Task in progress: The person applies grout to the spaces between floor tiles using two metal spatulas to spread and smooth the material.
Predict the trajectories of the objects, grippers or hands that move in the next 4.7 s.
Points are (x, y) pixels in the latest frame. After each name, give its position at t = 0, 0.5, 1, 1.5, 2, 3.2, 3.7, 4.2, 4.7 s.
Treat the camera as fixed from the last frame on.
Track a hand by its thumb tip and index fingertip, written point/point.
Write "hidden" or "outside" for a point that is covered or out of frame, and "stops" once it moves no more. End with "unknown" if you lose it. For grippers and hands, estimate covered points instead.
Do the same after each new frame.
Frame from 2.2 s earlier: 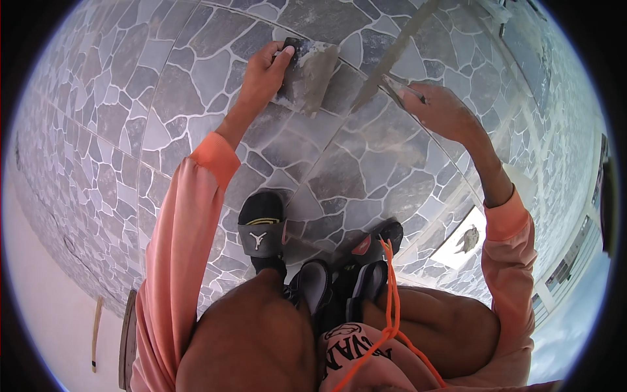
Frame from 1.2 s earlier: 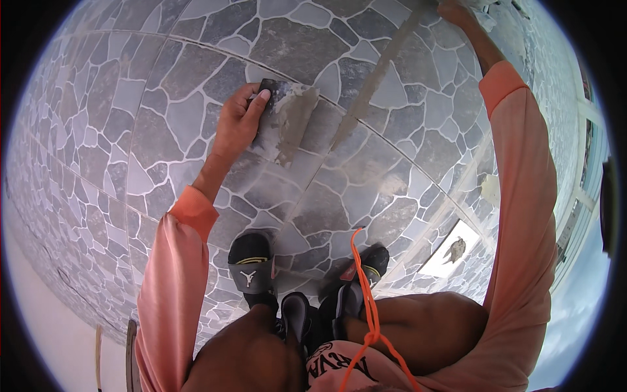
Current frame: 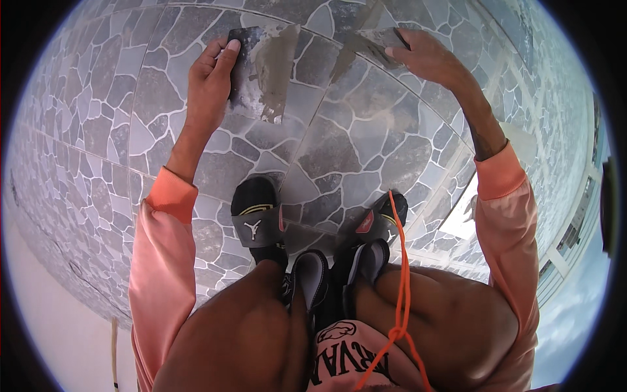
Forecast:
wide dark metal spatula: (261, 73) (272, 76) (284, 77) (306, 85) (299, 85) (295, 79) (309, 90) (318, 92) (331, 95)
small pink-backed spatula: (382, 46) (362, 65) (386, 84) (395, 74) (398, 80) (430, 113) (412, 101) (398, 99) (435, 108)
left hand: (234, 42)/(245, 40) (246, 45)/(256, 43) (261, 48)/(271, 47) (287, 51)/(296, 51) (279, 52)/(288, 53) (272, 48)/(281, 49) (292, 57)/(299, 57) (300, 59)/(306, 59) (316, 58)/(321, 59)
right hand: (391, 48)/(395, 47) (377, 85)/(373, 69) (394, 109)/(394, 89) (402, 101)/(403, 83) (409, 104)/(402, 87) (433, 120)/(433, 115) (417, 122)/(413, 107) (414, 114)/(408, 99) (440, 135)/(435, 121)

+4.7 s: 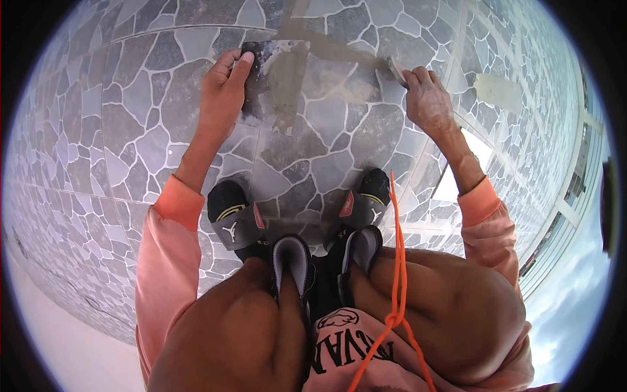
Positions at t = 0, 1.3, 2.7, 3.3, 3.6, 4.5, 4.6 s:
wide dark metal spatula: (273, 85) (283, 90) (282, 94) (291, 92) (253, 74) (255, 79) (249, 81)
small pink-backed spatula: (398, 72) (409, 73) (453, 102) (413, 83) (322, 34) (435, 104) (432, 108)
left hand: (248, 54)/(257, 52) (264, 59)/(271, 62) (265, 63)/(272, 63) (275, 60)/(281, 59) (232, 43)/(242, 42) (230, 48)/(238, 46) (226, 53)/(235, 50)
right hand: (409, 100)/(401, 85) (422, 89)/(420, 78) (456, 117)/(453, 106) (410, 86)/(415, 83) (320, 46)/(329, 49) (442, 121)/(439, 102) (440, 125)/(436, 105)

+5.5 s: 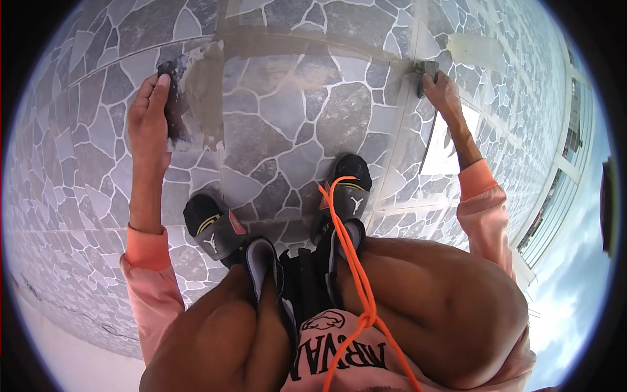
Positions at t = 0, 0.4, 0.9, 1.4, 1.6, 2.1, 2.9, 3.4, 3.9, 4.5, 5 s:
wide dark metal spatula: (193, 97) (177, 92) (127, 141) (141, 133) (147, 130) (158, 125) (150, 221) (143, 227) (147, 233) stops
small pink-backed spatula: (425, 76) (350, 38) (185, 45) (270, 33) (257, 29) (278, 63) (272, 104) (304, 118) (252, 79) (239, 86) (231, 121)
left hand: (161, 79)/(173, 72) (143, 80)/(155, 71) (96, 136)/(107, 124) (109, 128)/(119, 118) (118, 125)/(128, 117) (130, 117)/(140, 109) (118, 225)/(125, 214) (116, 228)/(121, 216) (120, 232)/(124, 218) stops
right hand: (425, 74)/(429, 79) (345, 43)/(357, 47) (203, 58)/(211, 58) (270, 25)/(274, 26) (260, 19)/(262, 24) (301, 29)/(267, 43) (300, 50)/(247, 92) (349, 96)/(282, 103) (276, 91)/(239, 67) (262, 102)/(243, 79) (254, 136)/(236, 112)

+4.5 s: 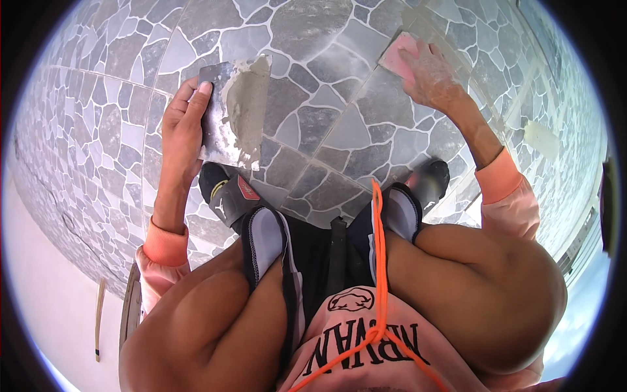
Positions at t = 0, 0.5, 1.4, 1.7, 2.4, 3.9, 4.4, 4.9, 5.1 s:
wide dark metal spatula: (234, 113) (239, 110) (242, 108) (237, 107) (241, 105) (271, 7) (252, 70) (264, 127) (261, 130)
small pink-backed spatula: (402, 57) (381, 76) (413, 18) (391, 37) (429, 42) (303, 179) (345, 199) (377, 216) (351, 194)
left hand: (205, 86)/(218, 78) (211, 80)/(223, 72) (215, 79)/(228, 70) (210, 78)/(224, 70) (211, 75)/(224, 66) outside (221, 34)/(238, 36) (252, 99)/(263, 96) (250, 98)/(261, 92)
right hand: (412, 81)/(407, 54) (393, 100)/(390, 72) (418, 26)/(422, 15) (396, 53)/(394, 40) (431, 43)/(437, 38) (315, 206)/(313, 171) (517, 262)/(491, 224) (408, 218)/(372, 205) (360, 223)/(364, 180)

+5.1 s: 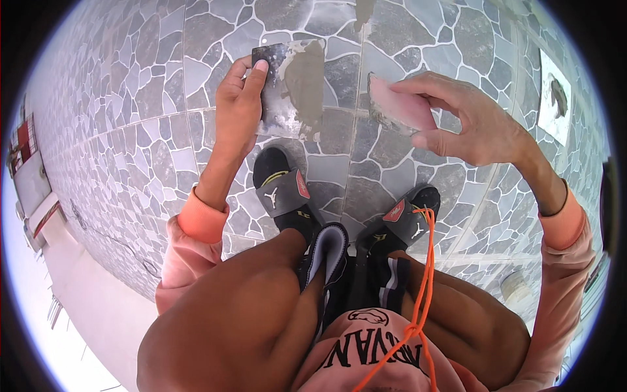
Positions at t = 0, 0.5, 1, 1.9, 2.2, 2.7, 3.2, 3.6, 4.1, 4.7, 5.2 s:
wide dark metal spatula: (289, 90) (307, 84) (286, 100) (292, 96) (290, 97) (294, 94) (294, 96) (281, 94) (274, 83) (282, 85) (297, 87)
small pink-backed spatula: (400, 106) (355, 78) (391, 41) (387, 71) (381, 84) (384, 105) (376, 111) outside (362, 77) (416, 122) (389, 126)
left hand: (263, 63)/(273, 58) (291, 59)/(293, 55) (258, 77)/(266, 73) (263, 70)/(271, 67) (262, 71)/(272, 67) (265, 71)/(273, 67) (268, 70)/(277, 65) (260, 70)/(269, 65) (245, 62)/(254, 59) (255, 60)/(264, 58) (270, 62)/(278, 60)
right hand: (426, 134)/(406, 87) (379, 112)/(362, 72) (408, 61)/(392, 35) (403, 88)/(391, 67) (403, 105)/(387, 81) (401, 124)/(388, 102) (398, 131)/(389, 109) outside (383, 91)/(369, 77) (421, 130)/(436, 136) (392, 145)/(387, 119)

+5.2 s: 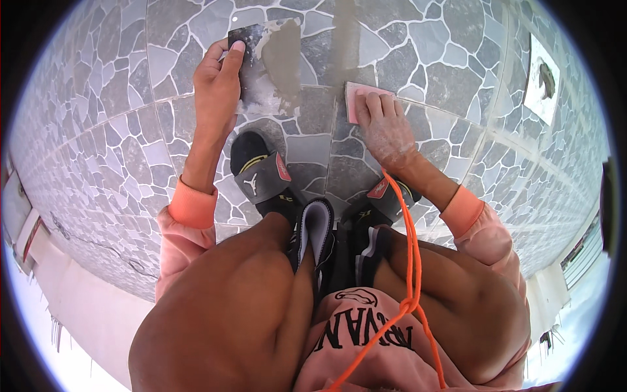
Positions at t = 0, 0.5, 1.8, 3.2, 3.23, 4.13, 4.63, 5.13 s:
wide dark metal spatula: (266, 70) (277, 70) (348, 78) (350, 77) (344, 76) (332, 75) stops
small pink-backed spatula: (366, 103) (381, 108) (430, 116) (442, 121) (443, 123) (419, 117) (416, 113) (448, 122)
left hand: (237, 45)/(245, 42) (251, 44)/(259, 40) (336, 49)/(337, 46) (342, 50)/(337, 40) (335, 47)/(330, 39) (319, 43)/(321, 37) (320, 48)/(322, 41) (316, 48)/(315, 39)
right hand: (370, 122)/(363, 96) (385, 128)/(384, 106) (447, 129)/(426, 110) (430, 137)/(443, 112) (430, 137)/(446, 114) (404, 122)/(427, 114) (400, 120)/(422, 111) (436, 130)/(454, 122)

